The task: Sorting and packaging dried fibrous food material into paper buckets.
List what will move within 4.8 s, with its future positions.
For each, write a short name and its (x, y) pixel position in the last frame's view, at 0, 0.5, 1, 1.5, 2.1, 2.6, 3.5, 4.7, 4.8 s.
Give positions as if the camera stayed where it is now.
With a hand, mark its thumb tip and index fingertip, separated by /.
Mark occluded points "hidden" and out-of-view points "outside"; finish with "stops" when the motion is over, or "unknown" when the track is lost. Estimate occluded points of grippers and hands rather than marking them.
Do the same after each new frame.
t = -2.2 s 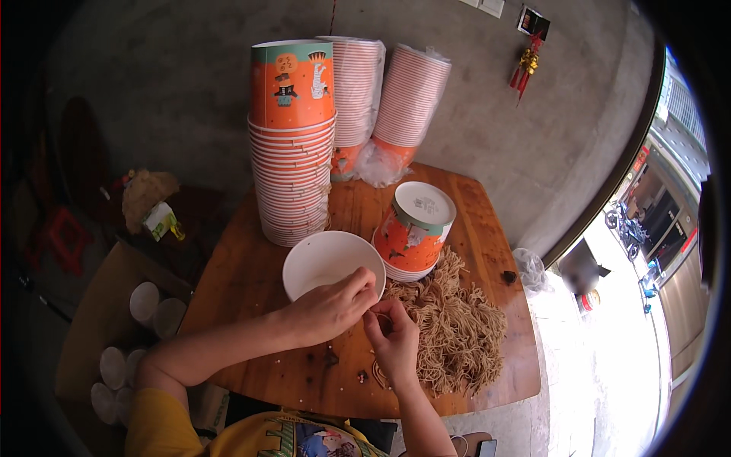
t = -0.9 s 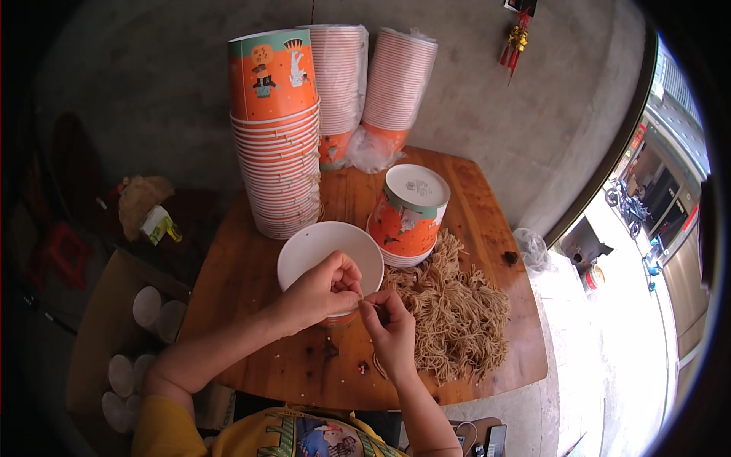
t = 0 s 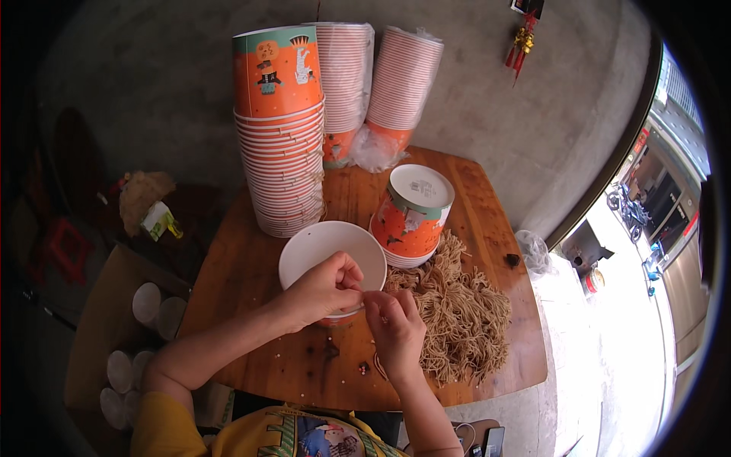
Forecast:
open orange paper bucket with white inside: (332, 265) (331, 261) (331, 261) (334, 262) (335, 263) (340, 279) (332, 269) (336, 287) (334, 290)
piece of brown twine: (362, 291) (370, 298) (377, 299) (368, 293) (375, 308) (385, 321) (362, 304) (353, 313) (348, 311)
left hand: (361, 299)/(358, 280) (361, 298)/(364, 288) (367, 297)/(365, 293) (365, 293)/(363, 284) (362, 292)/(363, 284) (344, 325)/(341, 314) (360, 318)/(353, 306) (343, 347)/(319, 329) (337, 353)/(314, 335)
right hand: (373, 303)/(377, 294) (375, 303)/(376, 298) (378, 304)/(382, 295) (369, 304)/(377, 291) (381, 315)/(387, 311) (405, 325)/(405, 318) (371, 298)/(369, 298) (375, 301)/(371, 293) (363, 303)/(360, 293)

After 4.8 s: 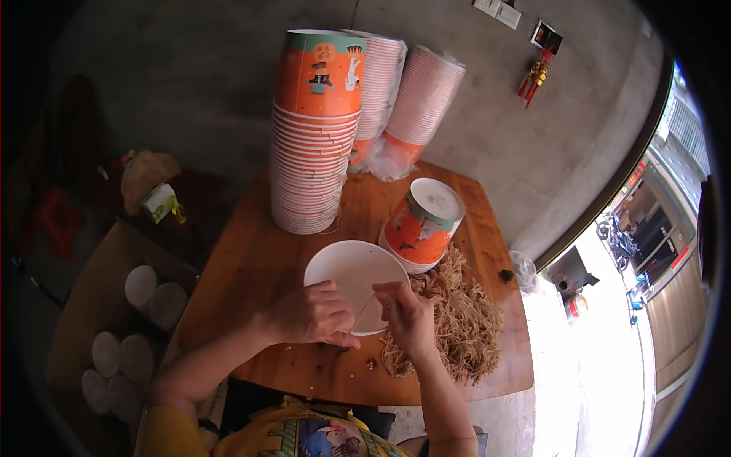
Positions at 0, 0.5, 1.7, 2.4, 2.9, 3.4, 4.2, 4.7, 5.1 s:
piece of brown twine: (365, 306) (361, 306) (343, 278) (343, 277) (384, 269) (412, 290) (393, 294) (384, 297) (375, 295)
left hand: (354, 344)/(334, 327) (349, 322)/(344, 314) (338, 336)/(345, 325) (332, 333)/(337, 328) (298, 275)/(299, 272) (314, 269)/(331, 266) (401, 314)/(397, 309) (400, 303)/(393, 302) (363, 328)/(365, 309)
right hand: (380, 300)/(379, 290) (378, 293)/(373, 289) (348, 270)/(351, 269) (352, 266)/(354, 268) (489, 278)/(486, 266) (498, 293)/(484, 296) (395, 328)/(396, 324) (400, 312)/(397, 310) (376, 322)/(383, 320)

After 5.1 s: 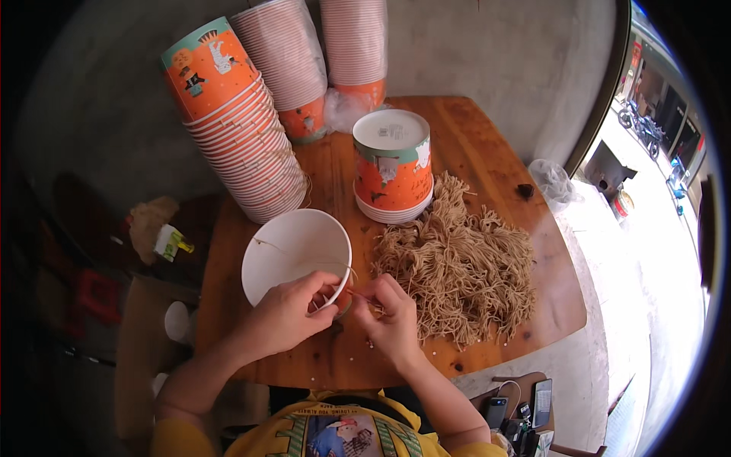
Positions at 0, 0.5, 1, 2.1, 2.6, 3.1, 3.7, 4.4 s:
piece of brown twine: (343, 267) (332, 258) (326, 262) (350, 271) (356, 269) (358, 266) (363, 278) (348, 274)
left hand: (336, 310)/(335, 286) (323, 304)/(333, 275) (330, 305)/(339, 282) (352, 271)/(355, 273) (358, 274)/(364, 277) (361, 274)/(367, 276) (358, 275)/(364, 268) (349, 286)/(343, 262)
right hand: (354, 298)/(361, 293) (345, 296)/(349, 291) (346, 300)/(350, 292) (359, 278)/(361, 269) (347, 254)/(351, 251) (371, 276)/(374, 264) (371, 285)/(374, 279) (365, 288)/(370, 277)

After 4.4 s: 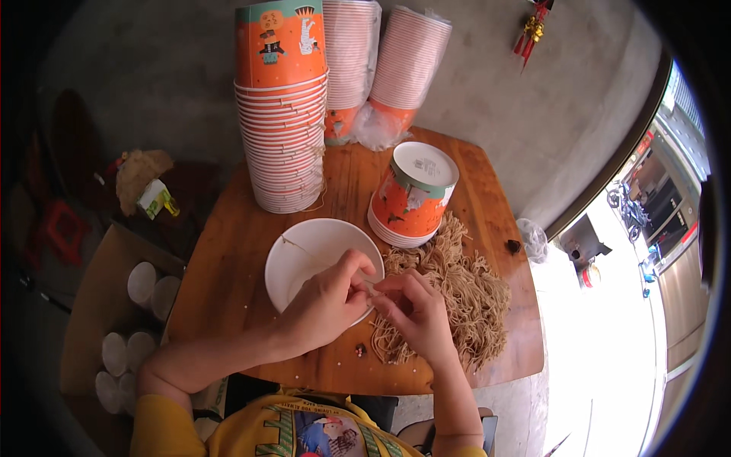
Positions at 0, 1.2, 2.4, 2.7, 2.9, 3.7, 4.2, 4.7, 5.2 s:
piece of brown twine: (365, 284) (370, 295) (371, 291) (374, 291) (376, 294) (381, 295) stops
left hand: (363, 295)/(366, 273) (364, 296)/(366, 288) (370, 298)/(369, 270) (370, 296)/(367, 271) (371, 296)/(370, 269) (374, 297)/(379, 271) (375, 299)/(378, 276) (378, 297)/(378, 289) (378, 298)/(374, 291)

